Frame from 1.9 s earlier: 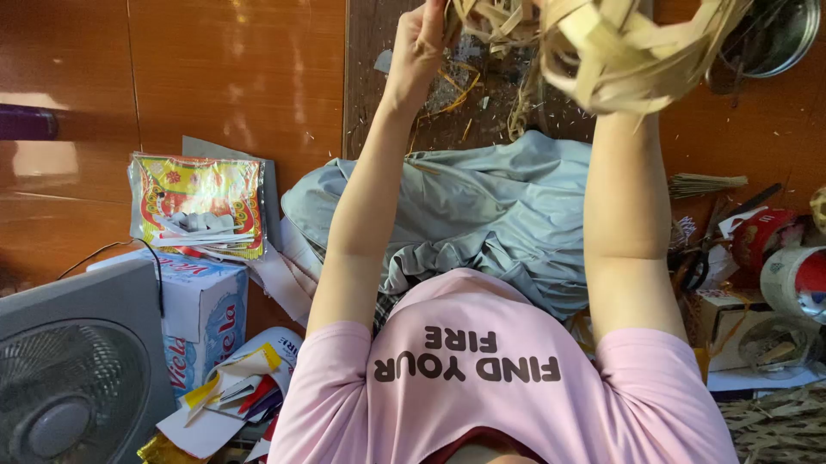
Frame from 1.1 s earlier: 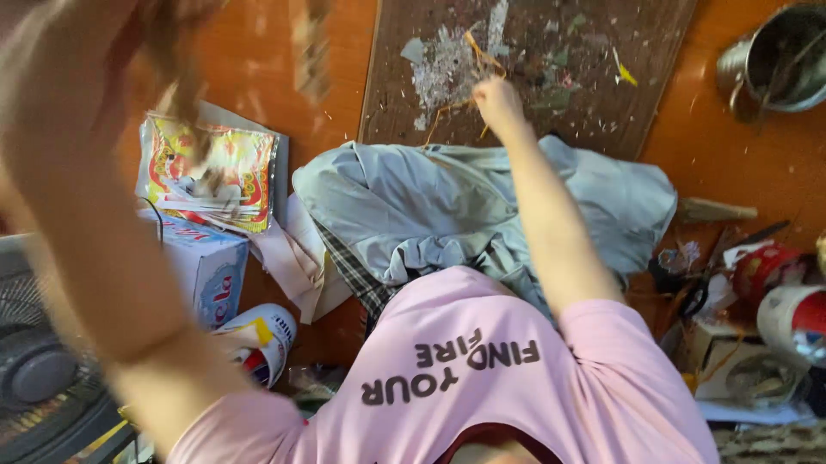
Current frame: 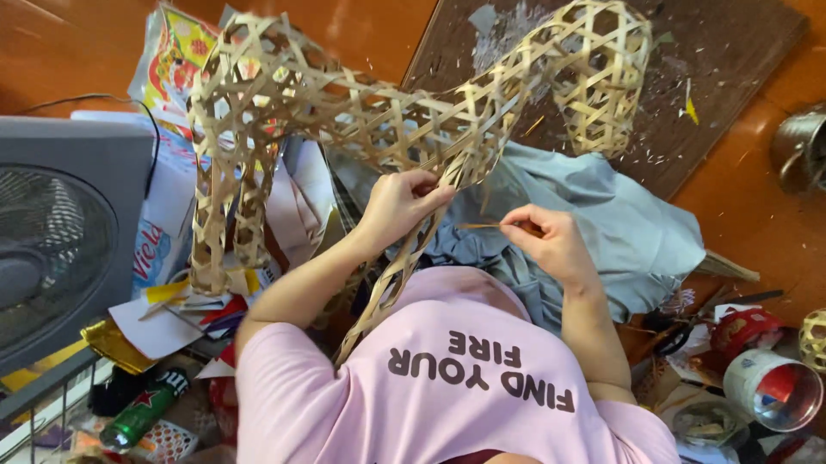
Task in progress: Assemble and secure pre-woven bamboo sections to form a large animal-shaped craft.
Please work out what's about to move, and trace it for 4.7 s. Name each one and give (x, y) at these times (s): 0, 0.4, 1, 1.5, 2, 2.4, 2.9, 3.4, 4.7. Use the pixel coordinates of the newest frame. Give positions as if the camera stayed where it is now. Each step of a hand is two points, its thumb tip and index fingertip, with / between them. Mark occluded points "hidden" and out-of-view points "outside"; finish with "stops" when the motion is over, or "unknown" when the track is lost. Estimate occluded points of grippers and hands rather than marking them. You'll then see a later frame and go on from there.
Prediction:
woven bamboo animal frame: (394, 126) (401, 127) (398, 131) (396, 123) (396, 127) (394, 129) (394, 118) (409, 118) (412, 125)
orange binding strip: (488, 226) (494, 205) (437, 203) (399, 205) (394, 208) (397, 204) (422, 209) (527, 273) (733, 322)
left hand: (450, 192)/(438, 188) (432, 191)/(439, 179) (431, 195)/(429, 188) (443, 189)/(436, 193) (444, 182)/(459, 188) (441, 187)/(447, 180) (431, 177)/(423, 175) (465, 201)/(471, 194) (456, 178)/(469, 160)
right hand: (506, 230)/(506, 228) (497, 217)/(503, 219) (464, 205)/(467, 199) (463, 196)/(470, 190) (466, 192)/(476, 193) (467, 195)/(475, 190) (471, 197)/(477, 197) (480, 204)/(474, 213) (470, 179)/(465, 161)

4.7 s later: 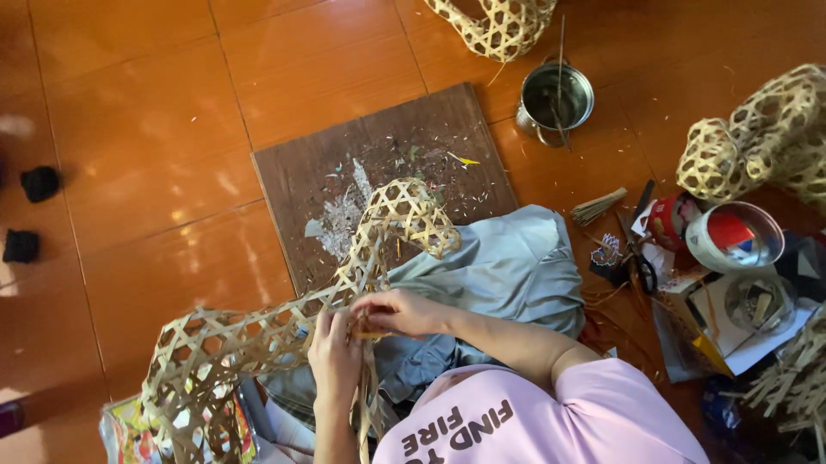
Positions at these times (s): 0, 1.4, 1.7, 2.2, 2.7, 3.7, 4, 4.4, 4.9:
woven bamboo animal frame: (297, 329) (292, 323) (295, 324) (300, 332) (300, 329) (305, 325) (309, 312) (280, 316) (268, 314)
orange binding strip: (361, 325) (373, 310) (381, 329) (370, 319) (366, 325) (380, 337) (389, 326) (393, 302) (381, 271)
left hand: (356, 330)/(352, 313) (369, 324)/(361, 327) (377, 334)/(373, 328) (377, 348)/(373, 345) (366, 330)/(366, 324) (372, 339)/(364, 335) (369, 340)/(363, 343) (370, 335)/(367, 335) (366, 326)/(359, 331)
right hand: (369, 321)/(357, 313) (372, 333)/(376, 321) (384, 334)/(387, 334) (394, 311)/(379, 301) (372, 338)/(369, 332) (381, 325)/(378, 331) (393, 312)/(397, 303) (464, 305)/(425, 292) (635, 304)/(632, 308)

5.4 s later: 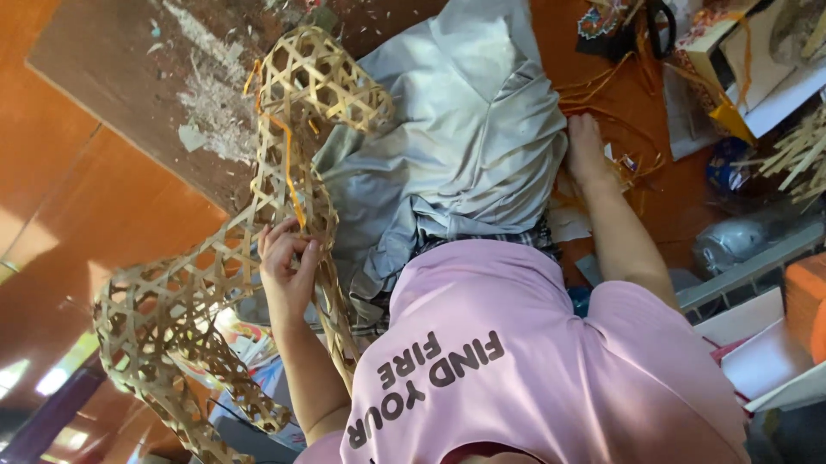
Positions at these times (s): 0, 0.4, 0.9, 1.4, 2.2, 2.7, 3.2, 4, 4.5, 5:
woven bamboo animal frame: (219, 264) (227, 267) (220, 266) (214, 268) (231, 263) (214, 265) outside outside (72, 289) (105, 256)
orange binding strip: (292, 187) (300, 184) (246, 222) (238, 234) (342, 179) (396, 151) (312, 193) (251, 116) (259, 116) (220, 123)
red-handled scissors: hidden (605, 127) (380, 252) (379, 243) (545, 182) (545, 182) hidden hidden hidden hidden
left hand: (314, 242)/(310, 252) (315, 243)/(315, 240) (294, 254)/(288, 244) (291, 270)/(284, 254) (378, 260)/(384, 244) (286, 194)/(242, 174) outside (34, 233)/outside outside unknown
right hand: (566, 136)/(569, 126) (589, 137)/(591, 99) (405, 261)/(387, 222) (385, 242)/(383, 218) (382, 252)/(358, 226) (405, 152)/(407, 164) (310, 197)/(321, 199) (239, 158)/(242, 135) (250, 159)/(243, 131) (231, 174)/(232, 149)

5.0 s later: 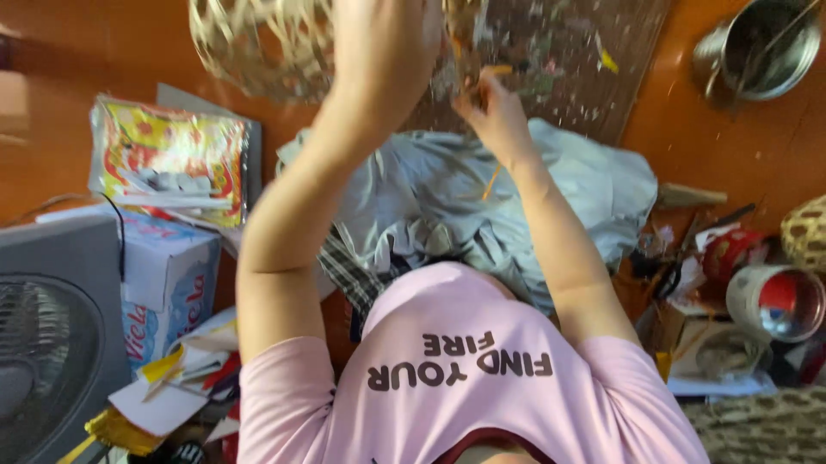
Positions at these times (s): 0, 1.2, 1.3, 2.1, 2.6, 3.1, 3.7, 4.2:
woven bamboo animal frame: (323, 32) outside outside outside outside outside outside outside
orange binding strip: (497, 72) outside outside outside outside outside (532, 78) (519, 74)
right hand: (455, 99)/(472, 89) outside outside outside outside outside outside outside

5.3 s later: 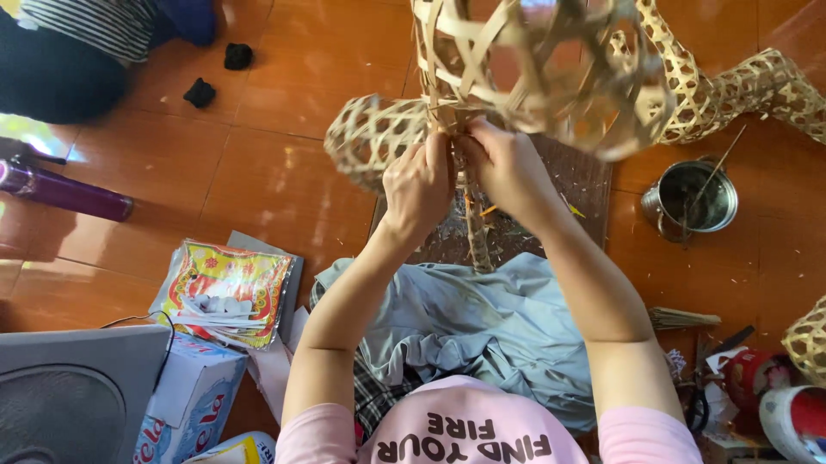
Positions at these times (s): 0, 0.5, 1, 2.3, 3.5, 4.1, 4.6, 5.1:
woven bamboo animal frame: (465, 84) (469, 83) (456, 81) (453, 95) (452, 90) (457, 84) (449, 80) (449, 76)
orange binding strip: (465, 174) (470, 178) (466, 190) (428, 224) (457, 162) (548, 217) (507, 119) (462, 122)
left hand: (447, 151)/(441, 138) (468, 154)/(466, 148) (463, 163)/(463, 154) (439, 164)/(441, 152) (464, 139)/(456, 132) (461, 156)/(460, 144) (447, 134)/(452, 114) (440, 146)/(430, 130)
right hand: (461, 138)/(458, 132) (485, 143)/(486, 118) (484, 150)/(470, 123) (488, 124)/(491, 137) (474, 148)/(481, 149) (519, 145)/(479, 157) (459, 142)/(460, 131) (450, 152)/(450, 135)

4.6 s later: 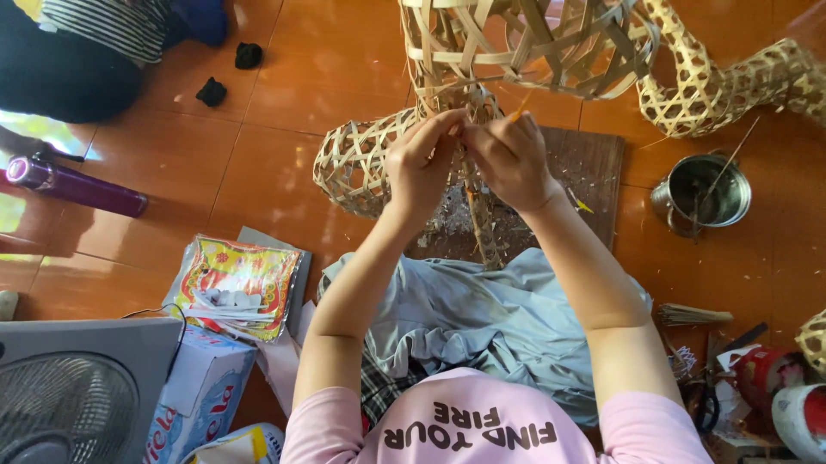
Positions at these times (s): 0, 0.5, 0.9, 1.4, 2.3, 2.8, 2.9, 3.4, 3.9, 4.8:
woven bamboo animal frame: (458, 77) (458, 74) (459, 74) (466, 75) (475, 148) (481, 152) (472, 142) (452, 94) (461, 82) (464, 62)
orange binding strip: (516, 116) (471, 119) (459, 132) (466, 133) (428, 147) (440, 155) (437, 154) (451, 139) (458, 132) (458, 135)
red-handled scissors: hidden hidden hidden hidden (669, 437) (661, 454) (662, 448) (702, 382) (485, 205) (493, 186)
left hand: (456, 131)/(461, 111) (449, 143)/(439, 127) (459, 147)/(452, 128) (455, 149)/(451, 140) (435, 163)/(429, 154) (445, 168)/(443, 167) (441, 172)/(442, 171) (447, 161)/(443, 150) (452, 156)/(449, 149) (455, 155)/(448, 150)
right hand: (468, 139)/(469, 127) (459, 149)/(459, 132) (470, 134)/(461, 131) (483, 155)/(482, 155) (669, 423)/(674, 431) outside outside/(683, 459) (681, 385)/(699, 378) (496, 246)/(481, 211) (498, 219)/(483, 192)

